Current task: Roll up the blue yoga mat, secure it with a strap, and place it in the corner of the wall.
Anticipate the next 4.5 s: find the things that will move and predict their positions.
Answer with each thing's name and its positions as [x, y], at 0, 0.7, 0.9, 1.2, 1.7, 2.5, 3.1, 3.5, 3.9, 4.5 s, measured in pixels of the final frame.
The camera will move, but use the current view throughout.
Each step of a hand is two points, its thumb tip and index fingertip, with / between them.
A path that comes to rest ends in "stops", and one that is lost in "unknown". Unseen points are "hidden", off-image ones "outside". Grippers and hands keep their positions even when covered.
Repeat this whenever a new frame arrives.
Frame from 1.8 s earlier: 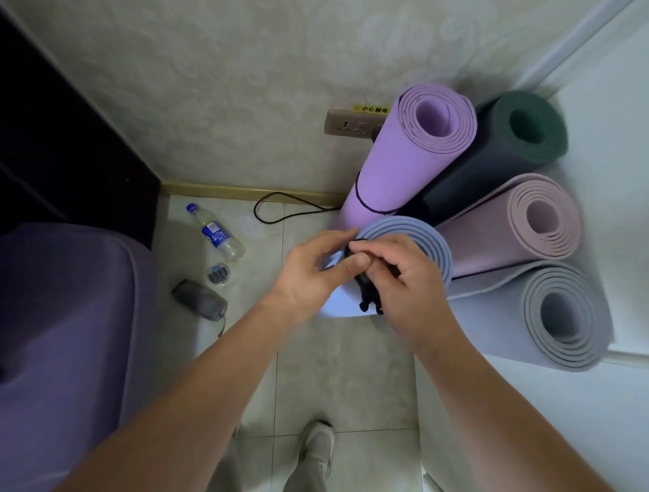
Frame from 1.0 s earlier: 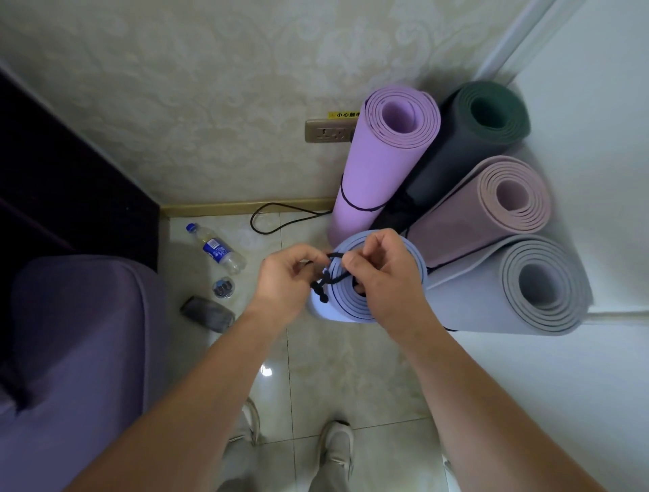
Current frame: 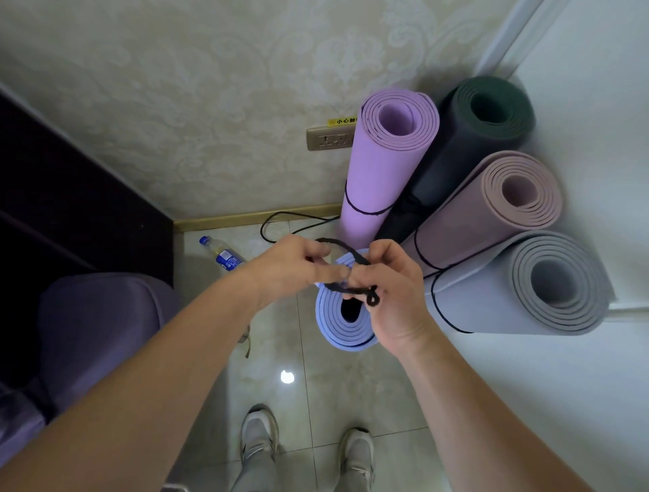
blue yoga mat: [348, 309] [348, 309] [348, 309] [353, 316] [352, 277] [365, 277] [365, 277] [362, 295] [368, 293] [357, 291]
black elastic strap: [350, 279] [357, 277] [358, 278] [363, 293] [349, 313] [355, 299] [371, 270] [386, 271] stops
left hand: [348, 269]/[338, 265] [320, 291]/[328, 281] [339, 291]/[323, 281] [343, 285]/[324, 286] [349, 249]/[322, 253] [320, 218]/[338, 249] [330, 262]/[337, 263] [328, 256]/[337, 273] [339, 232]/[356, 232] [332, 233]/[356, 232]
right hand: [354, 277]/[369, 265] [401, 273]/[403, 255] [388, 255]/[387, 246] [372, 285]/[379, 280] [364, 321]/[364, 336] [391, 288]/[393, 287] [404, 278]/[401, 274] [396, 304]/[393, 263] [390, 237]/[391, 200] [358, 217]/[351, 205]

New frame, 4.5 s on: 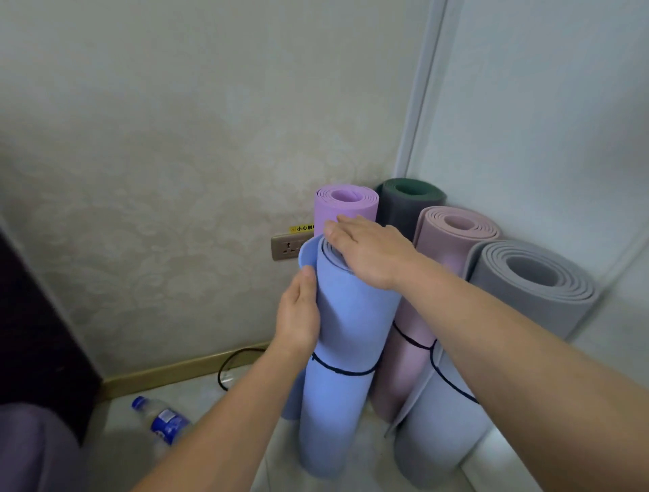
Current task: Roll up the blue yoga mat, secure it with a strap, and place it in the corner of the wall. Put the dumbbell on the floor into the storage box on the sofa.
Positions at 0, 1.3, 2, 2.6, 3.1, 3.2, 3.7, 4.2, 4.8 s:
blue yoga mat: [347, 350] [331, 323] [349, 320] [372, 305] [374, 300] [382, 345] stops
small round black-and-blue case: [173, 487] [173, 487] [173, 487] [173, 487] [173, 487] [173, 487] [173, 487] [173, 487] [179, 463]
left hand: [307, 265]/[332, 271] [290, 314]/[318, 318] [295, 333]/[300, 334] [383, 349]/[358, 307] [372, 353]/[332, 308] [362, 352]/[325, 311] [188, 411]/[176, 401] outside outside
right hand: [331, 227]/[322, 234] [368, 299]/[343, 302] [387, 307]/[361, 306] [405, 310]/[396, 309] [391, 346]/[391, 351] [382, 348]/[379, 354] [271, 393]/[274, 403] [199, 481]/[193, 461] [170, 480]/[170, 451]

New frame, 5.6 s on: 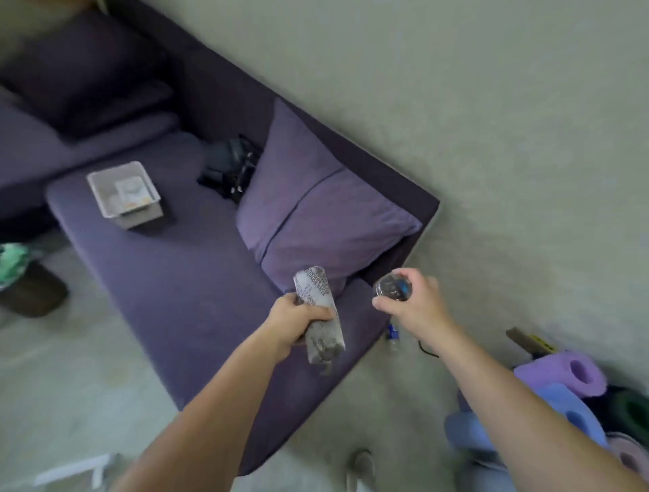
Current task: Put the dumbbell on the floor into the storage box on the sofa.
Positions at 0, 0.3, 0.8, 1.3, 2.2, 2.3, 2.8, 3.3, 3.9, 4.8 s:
gray patterned folded umbrella: [319, 314] [124, 327] outside outside [92, 164] [104, 171] [108, 191] [104, 192] [112, 193] [112, 193]
small round black-and-blue case: [392, 288] [232, 272] outside [7, 194] [117, 178] [127, 186] [132, 194] [139, 193] stops
left hand: [331, 319]/[320, 308] [143, 326]/[138, 315] outside outside [97, 158]/[86, 157] [108, 164]/[99, 162] [111, 183]/[102, 176] [104, 181]/[96, 175] [108, 170]/[108, 170] [152, 141]/[154, 140]
right hand: [371, 304]/[388, 278] [202, 294]/[227, 264] outside [1, 188]/outside [105, 171]/[119, 174] [115, 178]/[130, 181] [130, 189]/[135, 189] [124, 195]/[132, 200] [122, 172]/[127, 176] [149, 177]/[150, 178]

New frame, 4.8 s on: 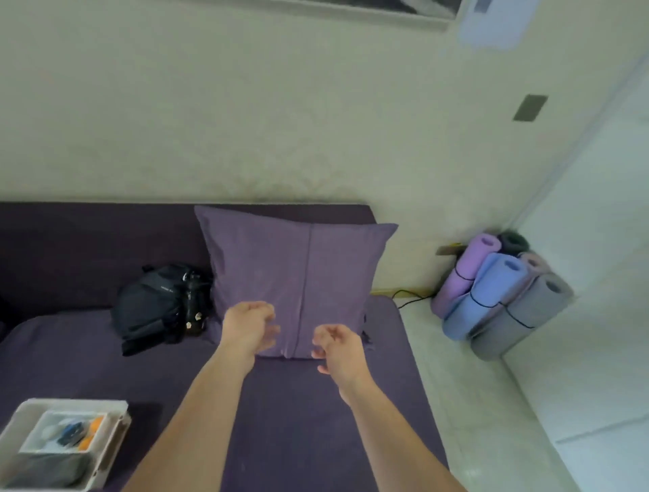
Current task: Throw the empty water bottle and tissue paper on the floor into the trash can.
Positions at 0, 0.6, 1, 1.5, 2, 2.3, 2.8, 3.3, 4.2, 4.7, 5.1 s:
plastic bottle with blue label: hidden [379, 316] [379, 316] [379, 316] [379, 316] [373, 317] [388, 304] [414, 251] outside outside outside
crumpled white tissue: hidden hidden hidden hidden hidden [387, 312] [399, 291] [433, 225] outside outside outside
left hand: [269, 312]/[273, 308] [484, 311]/[486, 310] [530, 304]/[532, 303] [470, 287]/[474, 284] [401, 303]/[394, 306] [384, 313]/[371, 318] [401, 297]/[391, 305] [440, 237]/[420, 244] outside unknown
right hand: [318, 336]/[315, 337] [553, 326]/[556, 326] [596, 305]/[589, 304] [503, 269]/[505, 270] [420, 302]/[419, 302] [389, 312]/[382, 306] [398, 292]/[397, 291] [432, 225]/[432, 221] outside outside outside

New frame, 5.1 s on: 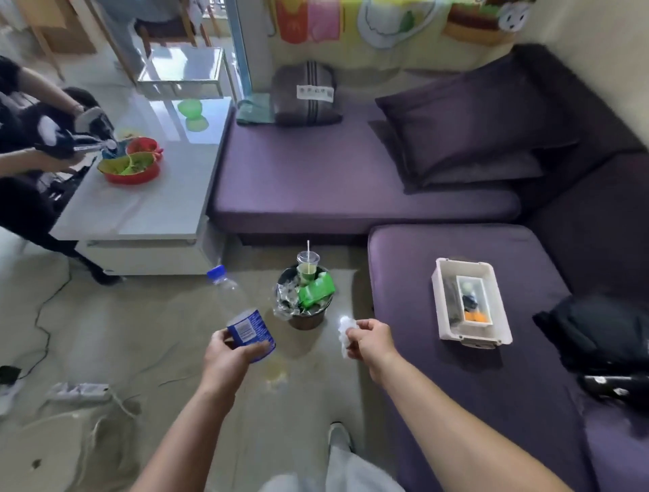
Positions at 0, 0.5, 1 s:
plastic bottle with blue label: [249, 330] [304, 284] [304, 284]
crumpled white tissue: [347, 334] [314, 265] [316, 276]
left hand: [271, 350]/[248, 333] [281, 268]/[275, 262] [285, 285]/[282, 282]
right hand: [351, 337]/[351, 330] [317, 265]/[317, 261] [317, 274]/[316, 273]

